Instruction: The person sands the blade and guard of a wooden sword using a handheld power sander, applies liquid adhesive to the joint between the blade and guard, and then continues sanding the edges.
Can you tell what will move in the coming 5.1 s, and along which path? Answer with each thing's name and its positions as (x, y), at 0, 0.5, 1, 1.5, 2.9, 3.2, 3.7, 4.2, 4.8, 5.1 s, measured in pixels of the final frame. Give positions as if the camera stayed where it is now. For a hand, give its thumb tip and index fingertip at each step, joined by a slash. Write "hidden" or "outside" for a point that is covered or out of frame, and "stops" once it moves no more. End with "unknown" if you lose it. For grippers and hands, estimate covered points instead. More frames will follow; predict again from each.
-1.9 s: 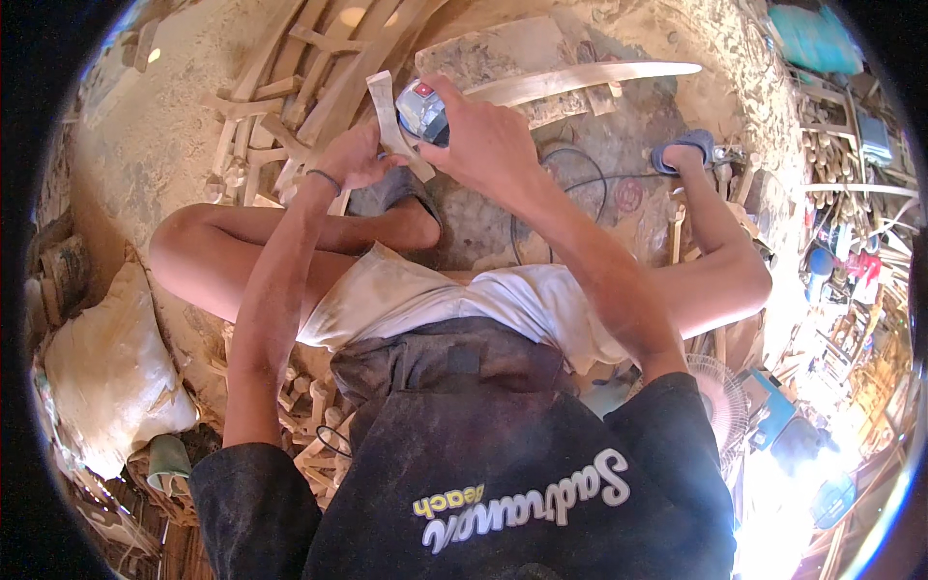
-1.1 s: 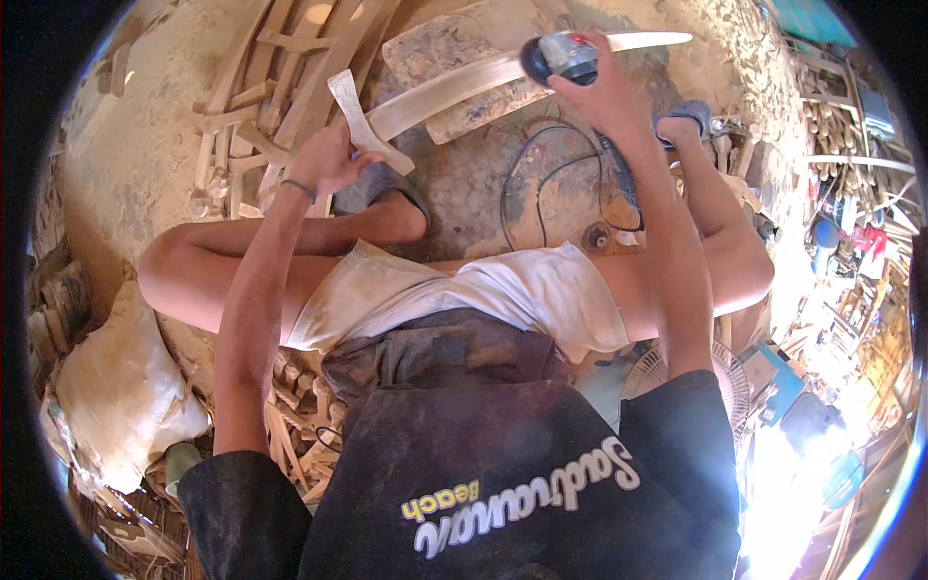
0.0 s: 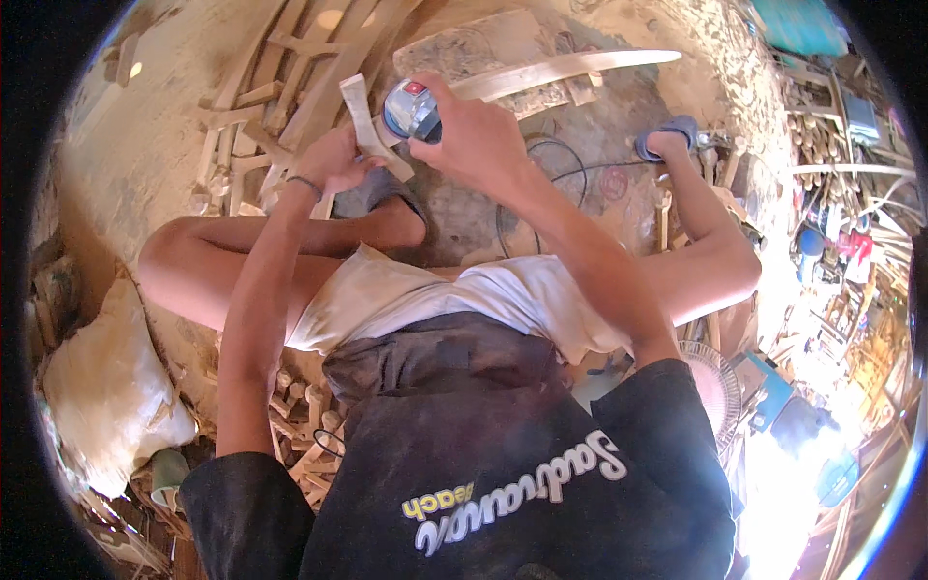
curved wooden sword with crossguard: (476, 87) (463, 93) (439, 84) (404, 101) (384, 99) (371, 102) (371, 98) (380, 98) (376, 98) (402, 92)
blue and silver angle grinder sander: (419, 116) (612, 72) (416, 106) (590, 76) (640, 83) (534, 81) (633, 79) (651, 109) (659, 110) (569, 82)
left hand: (390, 161)/(375, 130) (372, 163)/(361, 138) (306, 174)/(300, 165) (297, 180)/(282, 172) (248, 188)/(245, 175) (241, 194)/(243, 171) (240, 195)/(238, 181) (243, 193)/(241, 180) (233, 155)/(236, 157) (306, 106)/(293, 133)
right hand: (415, 139)/(424, 79) (591, 75)/(622, 46) (412, 128)/(431, 70) (572, 87)/(595, 53) (626, 85)/(656, 66) (525, 97)/(546, 53) (618, 88)/(643, 65) (640, 85)/(662, 75) (645, 79)/(669, 79) (555, 91)/(598, 48)

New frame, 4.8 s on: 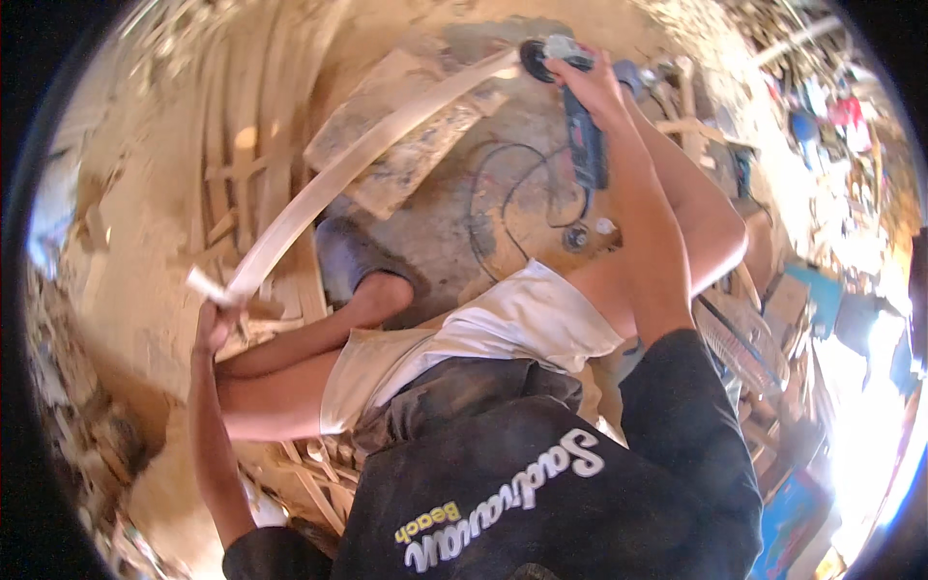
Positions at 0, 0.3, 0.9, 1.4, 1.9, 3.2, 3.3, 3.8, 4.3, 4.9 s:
curved wooden sword with crossguard: (323, 187) (336, 180) (372, 164) (367, 171) (361, 182) (356, 169) (356, 170) (319, 187) (311, 192) (296, 190)
blue and silver angle grinder sander: (574, 81) (446, 119) (327, 247) (334, 246) (433, 157) (466, 120) (507, 91) (438, 148) (467, 112) (471, 125)
left hand: (226, 286)/(230, 286) (262, 230)/(265, 251) (281, 234)/(287, 257) (280, 235)/(287, 259) (278, 234)/(288, 263) (263, 248)/(258, 242) (264, 241)/(265, 252) (212, 281)/(219, 294) (203, 278)/(217, 302) (179, 281)/(187, 300)
right hand: (542, 59)/(571, 42) (438, 135)/(456, 69) (339, 270)/(308, 212) (347, 266)/(316, 213) (427, 185)/(420, 124) (454, 144)/(464, 88) (491, 109)/(506, 59) (429, 174)/(436, 116) (450, 136)/(461, 82) (462, 145)/(478, 90)

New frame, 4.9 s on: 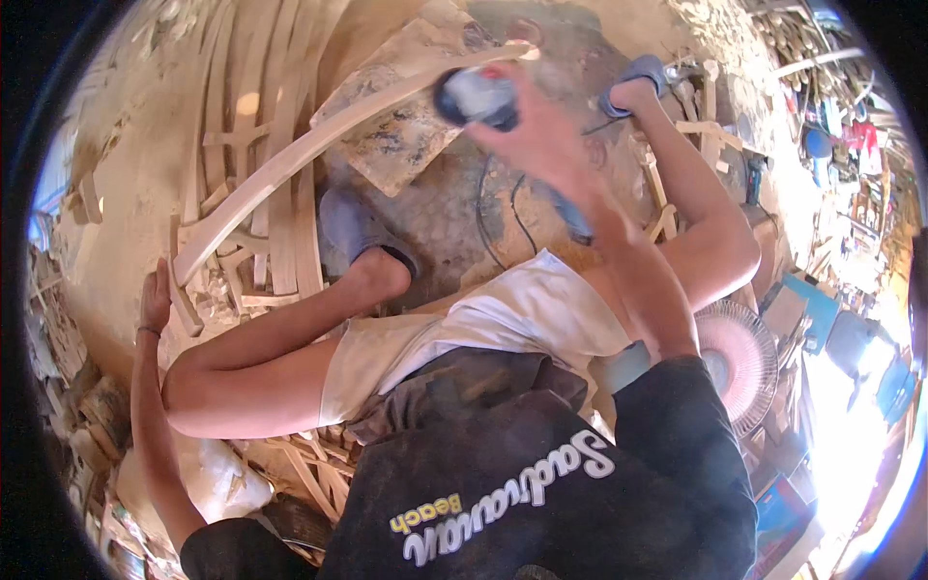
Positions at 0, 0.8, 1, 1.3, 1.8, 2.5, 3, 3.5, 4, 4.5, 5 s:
curved wooden sword with crossguard: (287, 161) (286, 162) (298, 161) (297, 159) (330, 148) (365, 152) (386, 122) (382, 124) (378, 136) (365, 139) (382, 123)
blue and silver angle grinder sander: (487, 101) (553, 65) (576, 61) (585, 57) (621, 73) (409, 142) (323, 202) (323, 205) (434, 99) (486, 47) (336, 177)
left hand: (161, 259)/(169, 279) (155, 264)/(158, 269) (161, 259)/(166, 279) (160, 258)/(165, 278) (191, 235)/(199, 238) (325, 232)/(310, 220) (321, 236)/(309, 228) (324, 233)/(305, 247) (322, 234)/(308, 230) (308, 239)/(294, 229) (300, 244)/(289, 238)
right hand: (476, 121)/(498, 65) (529, 79)/(553, 39) (547, 68)/(571, 32) (560, 57)/(587, 27) (594, 58)/(626, 45) (405, 167)/(414, 95) (330, 230)/(315, 164) (332, 231)/(318, 167) (426, 130)/(433, 65) (473, 71)/(499, 19) (350, 201)/(342, 136)

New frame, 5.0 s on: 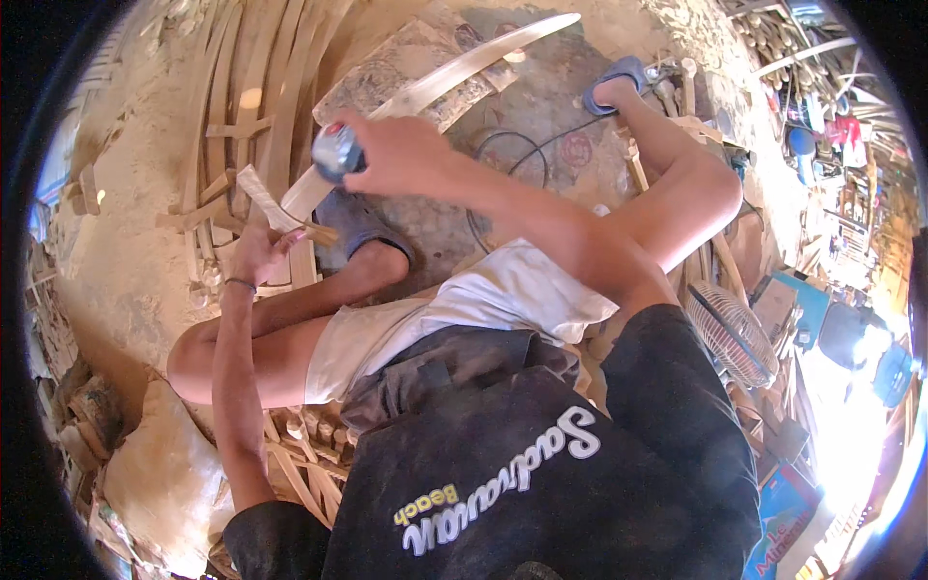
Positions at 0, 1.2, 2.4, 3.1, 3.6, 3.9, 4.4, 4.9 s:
curved wooden sword with crossguard: (384, 116) (321, 167) (310, 162) (314, 164) (309, 169) (338, 150) (381, 129) (369, 136)
blue and silver angle grinder sander: (342, 155) (396, 124) (492, 74) (579, 70) (583, 75) (501, 72) (328, 195) (317, 208)
left hand: (302, 227)/(292, 222) (245, 275)/(235, 265) (220, 286)/(210, 286) (228, 283)/(220, 283) (224, 277)/(219, 276) (250, 203)/(251, 222) (276, 194)/(277, 222) (273, 195)/(278, 224)
right hand: (354, 177)/(349, 119) (404, 149)/(417, 97) (479, 95)/(506, 50) (559, 58)/(587, 41) (563, 53)/(575, 61) (482, 84)/(515, 33) (335, 220)/(324, 154) (327, 228)/(312, 167)

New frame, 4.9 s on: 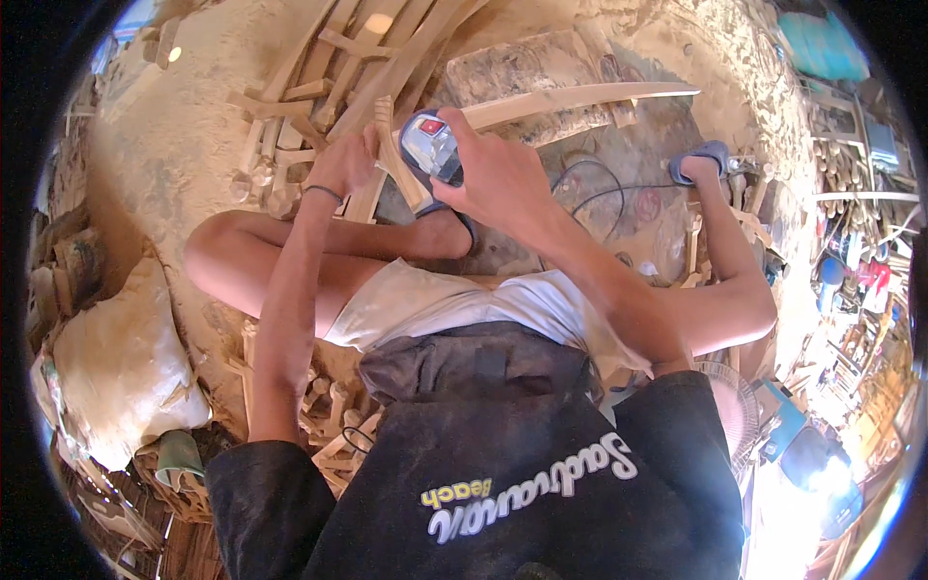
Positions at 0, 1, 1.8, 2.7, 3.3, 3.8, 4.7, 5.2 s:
curved wooden sword with crossguard: (490, 112) (475, 115) (479, 113) (435, 119) (407, 119) (399, 118) (407, 120) (411, 123)
blue and silver angle grinder sander: (438, 154) (570, 129) (642, 119) (611, 134) (651, 131) (631, 134) (692, 137) (698, 153)
left hand: (375, 122)/(361, 153) (368, 124)/(351, 154) (366, 125)/(353, 142) (308, 150)/(295, 158) (267, 137)/(258, 171) (249, 142)/(242, 174) (252, 140)/(240, 169) (258, 156)/(246, 180)
right hand: (438, 178)/(451, 113) (554, 148)/(586, 103) (626, 126)/(661, 102) (599, 150)/(632, 119) (633, 138)/(668, 121) (614, 144)/(645, 119) (678, 125)/(707, 127) (690, 130)/(713, 143)

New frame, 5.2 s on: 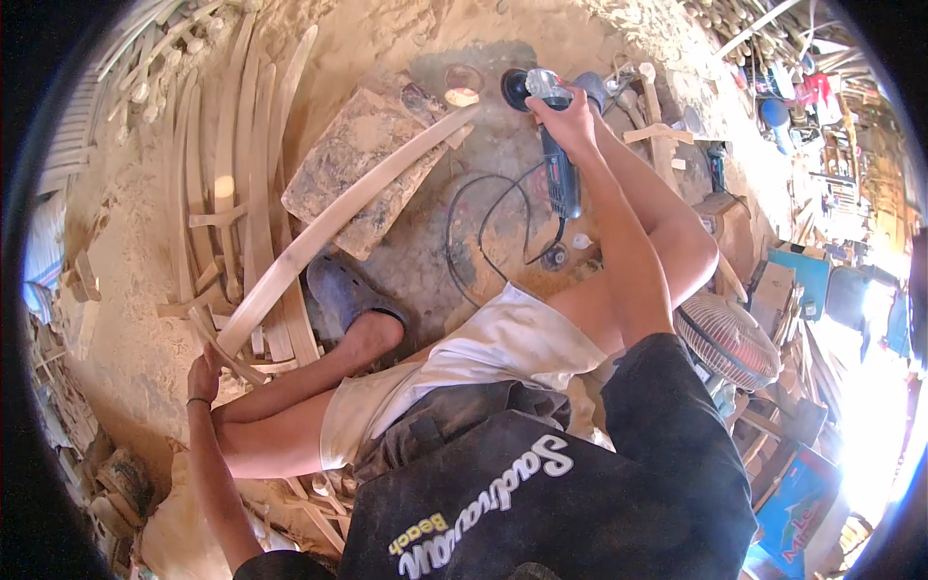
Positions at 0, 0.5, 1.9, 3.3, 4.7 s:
curved wooden sword with crossguard: (307, 242) (333, 218) (348, 233) (347, 238) (342, 232)
blue and silver angle grinder sander: (552, 112) (558, 162) (532, 164) (532, 150) (523, 164)
left hand: (209, 344)/(213, 364) (305, 282)/(286, 264) (310, 285)/(300, 279) (318, 288)/(298, 284) (312, 288)/(303, 276)
right hand: (527, 99)/(564, 89) (536, 146)/(568, 144) (504, 157)/(547, 149) (508, 154)/(552, 123) (504, 151)/(537, 148)

